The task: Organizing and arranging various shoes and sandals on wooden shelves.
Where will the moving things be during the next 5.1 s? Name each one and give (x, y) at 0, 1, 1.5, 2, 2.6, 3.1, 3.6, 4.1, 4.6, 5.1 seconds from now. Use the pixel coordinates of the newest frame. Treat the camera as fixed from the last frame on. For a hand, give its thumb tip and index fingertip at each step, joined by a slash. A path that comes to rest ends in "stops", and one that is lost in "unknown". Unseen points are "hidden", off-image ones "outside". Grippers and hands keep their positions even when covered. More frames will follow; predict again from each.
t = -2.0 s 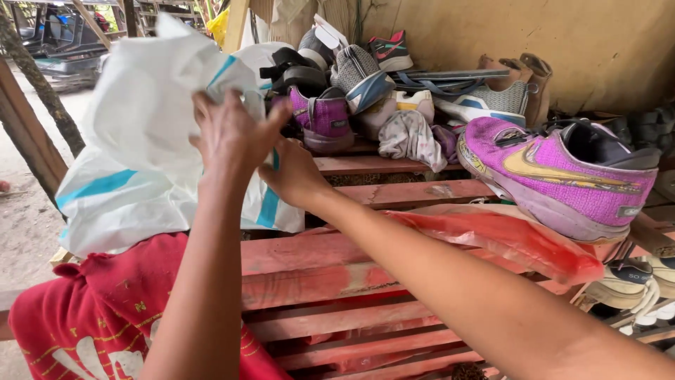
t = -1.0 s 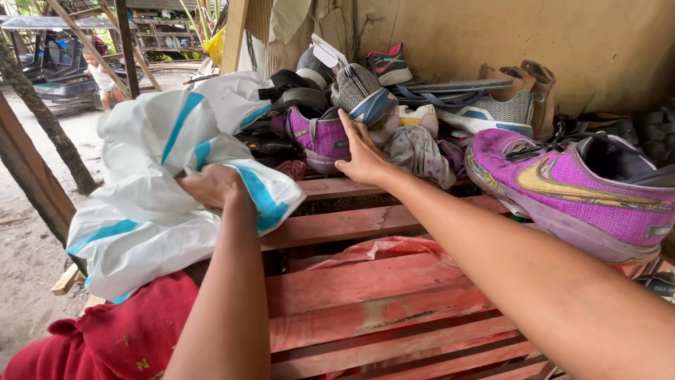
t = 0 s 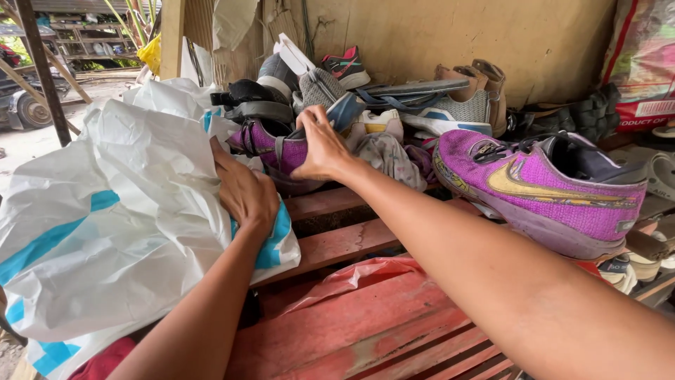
white and blue plastic bag: (137, 216) (120, 231) (147, 241) (198, 254) stops
purple sneaker: (274, 150) (324, 184) (349, 181) (404, 212) (514, 206) (491, 217) (487, 216) (467, 202) (472, 205) (464, 215)
purple sneaker: (540, 190) (540, 190) (540, 190) (540, 190) (540, 190) (540, 190) (540, 190) (540, 190) (540, 190) (570, 192)
black strap sandal: (251, 103) (251, 103) (251, 103) (285, 158) (302, 206) (292, 195) stops
left hand: (247, 172)/(206, 138) (253, 172)/(251, 130) (296, 148)/(272, 102) (276, 190)/(270, 160) (284, 225)/(290, 205) (546, 239)/(522, 169) (416, 178)/(351, 159) (548, 233)/(447, 194) (551, 272)/(478, 225) (550, 277)/(521, 204)
right hand: (297, 169)/(297, 122) (334, 166)/(334, 141) (349, 209)/(387, 142) (460, 261)/(487, 224) (534, 249)/(582, 203) (500, 244)/(557, 189) (501, 246)/(560, 184) (513, 232)/(552, 181) (522, 218)/(552, 168) (578, 222)/(624, 184)

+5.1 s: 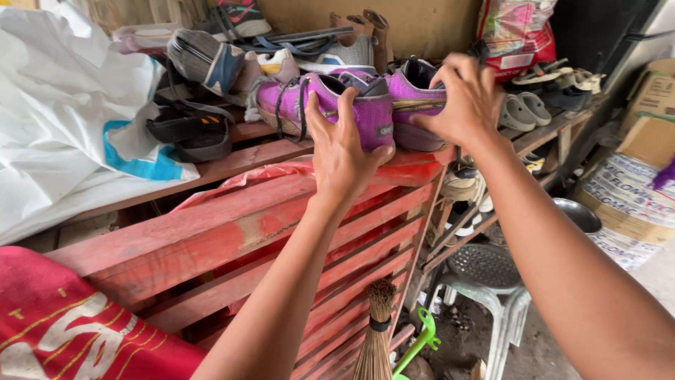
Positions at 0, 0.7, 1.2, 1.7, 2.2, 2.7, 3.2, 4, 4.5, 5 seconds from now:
purple sneaker: (322, 108) (350, 108) (390, 97) (445, 93) (610, 71) (627, 76) (568, 76) (531, 62) (513, 102) (485, 120)
purple sneaker: (422, 103) (454, 89) (577, 96) (564, 98) outside (636, 99) (570, 108) (553, 92) (553, 92) (502, 111)
grey clog: (514, 113) (514, 113) (514, 113) (514, 113) (514, 113) (514, 113) (514, 113) (514, 113) (500, 105) (492, 109)
grey clog: (535, 109) (535, 109) (535, 109) (535, 109) (535, 109) (535, 109) (535, 109) (535, 109) (526, 90) (517, 94)
left hand: (390, 151)/(352, 88) (393, 143)/(373, 76) (406, 142)/(393, 99) (464, 173)/(475, 146) (590, 131)/(615, 102) (622, 131)/(637, 106) (579, 123)/(582, 100) (546, 87)/(543, 70) (533, 113)/(521, 105) (489, 118)/(473, 118)
right hand: (419, 119)/(439, 80) (445, 141)/(457, 102) (492, 161)/(504, 123) (503, 184)/(503, 156) (584, 129)/(593, 110) (600, 141)/(600, 116) (554, 142)/(547, 124) (517, 114)/(511, 105) (517, 114)/(508, 109) (506, 110)/(495, 107)

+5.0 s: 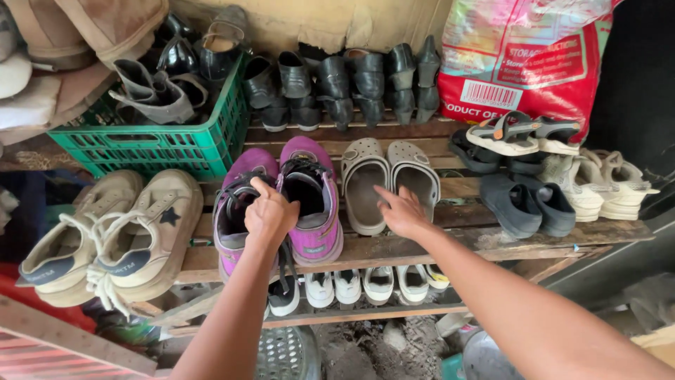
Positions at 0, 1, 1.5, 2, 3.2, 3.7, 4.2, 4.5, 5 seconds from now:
purple sneaker: (309, 198) (315, 165) (310, 166) (312, 162) (322, 148) (305, 145) (306, 145) (307, 146) (317, 140)
purple sneaker: (243, 206) (261, 157) (258, 157) (261, 154) (280, 157) (255, 151) (254, 148) (255, 145) (292, 140)
grey clog: (365, 185) (391, 170) (396, 172) (398, 169) stops
grey clog: (413, 182) (439, 166) (442, 169) (444, 168) (439, 170) stops
pair of cream star sneakers: (114, 237) (114, 237) (114, 237) (114, 237) (114, 237) (117, 218) (128, 213) (151, 218) (178, 147)
left hand: (299, 200)/(259, 185) (293, 154)/(277, 140) (286, 159)/(271, 146) (294, 146)/(281, 133) (295, 129)/(295, 113) (107, 230)/(76, 226) (128, 225)/(129, 210) (134, 225)/(141, 206) (134, 135)/(158, 121)
right hand: (380, 201)/(378, 183) (411, 166)/(406, 152) (411, 174)/(405, 161) (413, 174)/(405, 165) (418, 167)/(417, 146) (248, 198)/(249, 168) (254, 198)/(256, 167) (257, 198)/(258, 168) (285, 146)/(289, 138)

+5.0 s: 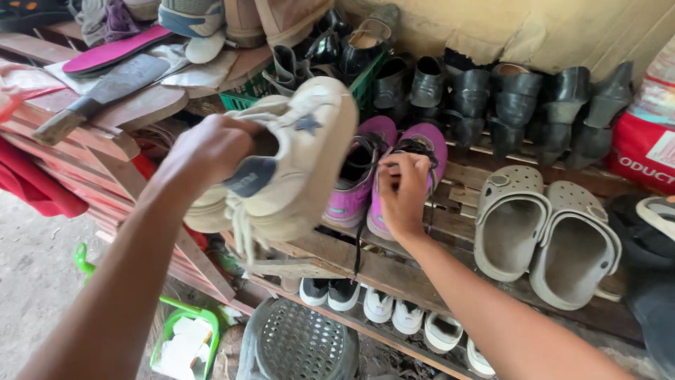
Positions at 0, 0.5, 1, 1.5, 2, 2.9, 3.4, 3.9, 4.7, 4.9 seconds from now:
purple sneaker: (411, 174) (408, 200) (408, 200) (408, 171) (399, 172) (393, 175) (397, 173) (409, 179) (402, 186) (402, 186)
purple sneaker: (359, 171) (359, 171) (359, 171) (359, 170) (338, 172) (338, 172) (344, 173) (352, 176) stops
pair of cream star sneakers: (274, 158) (397, 126) (382, 122) (267, 182) (183, 203) (222, 187) (221, 192) (223, 190) (220, 195) (220, 195)
left hand: (243, 142)/(267, 131) (403, 99)/(393, 99) (373, 134)/(376, 122) (237, 186)/(250, 166) (164, 213)/(179, 186) (208, 187)/(216, 174) (208, 192)/(216, 182) (210, 189)/(205, 191) (307, 170)/(305, 149) (337, 143)/(340, 135)
right hand: (376, 172)/(382, 166) (458, 126)/(456, 119) (441, 134)/(441, 128) (360, 188)/(351, 189) (340, 201)/(336, 183) (337, 201)/(337, 182) (334, 201)/(340, 183) (398, 217)/(391, 199) (532, 242)/(532, 231) (530, 247)/(518, 238)

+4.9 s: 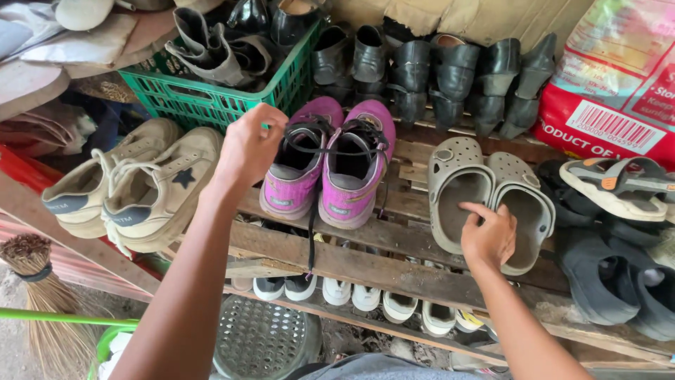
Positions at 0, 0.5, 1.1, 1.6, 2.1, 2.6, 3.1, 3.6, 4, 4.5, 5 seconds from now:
purple sneaker: (299, 158) (294, 154) (289, 153) (292, 153) (291, 153) (291, 154) (289, 153) (285, 157) stops
grey clog: (459, 192) (457, 188) (453, 189) (458, 189) (458, 189) (457, 189) (464, 175) (462, 173) stops
grey clog: (521, 209) (518, 207) (514, 204) (521, 201) (520, 204) (519, 201) (522, 187) (520, 186) (524, 185) (522, 182) (519, 180)
left hand: (279, 122)/(282, 112) (344, 167)/(313, 132) (329, 155)/(311, 124) (335, 154)/(311, 129) (336, 155)/(317, 130) (338, 157)/(317, 132) (333, 155)/(316, 131) (331, 160)/(314, 134) (332, 154)/(314, 133) (328, 156)/(314, 134) (326, 157)/(314, 135)
right hand: (474, 214)/(463, 207) (464, 209)/(480, 186) (471, 214)/(478, 184) (480, 213)/(490, 195) (484, 212)/(500, 202) (482, 194)/(503, 187) (493, 171)/(503, 173) (486, 167)/(501, 170) (471, 180)/(520, 159) (443, 205)/(470, 182) (480, 215)/(500, 202)

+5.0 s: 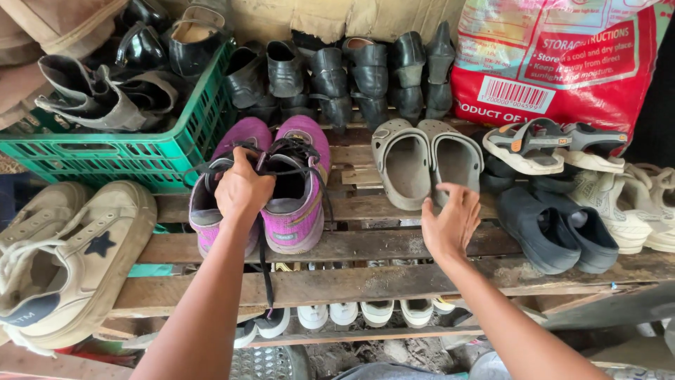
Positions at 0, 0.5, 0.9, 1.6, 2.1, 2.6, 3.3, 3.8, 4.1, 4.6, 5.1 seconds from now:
grey clog: (402, 164) (402, 164) (401, 160) (415, 167) (415, 167) (415, 167) (415, 167) (415, 167) (415, 167) hidden hidden
left hand: (266, 177)/(249, 157) (266, 176)/(251, 156) (265, 176)/(252, 158) (258, 181)/(225, 160) (220, 268)/(212, 220) outside outside unknown
right hand: (427, 203)/(442, 188) (452, 175)/(444, 165) (389, 215)/(385, 200) (308, 219)/(302, 180) (283, 274)/(271, 209) outside/(209, 337) outside outside unknown

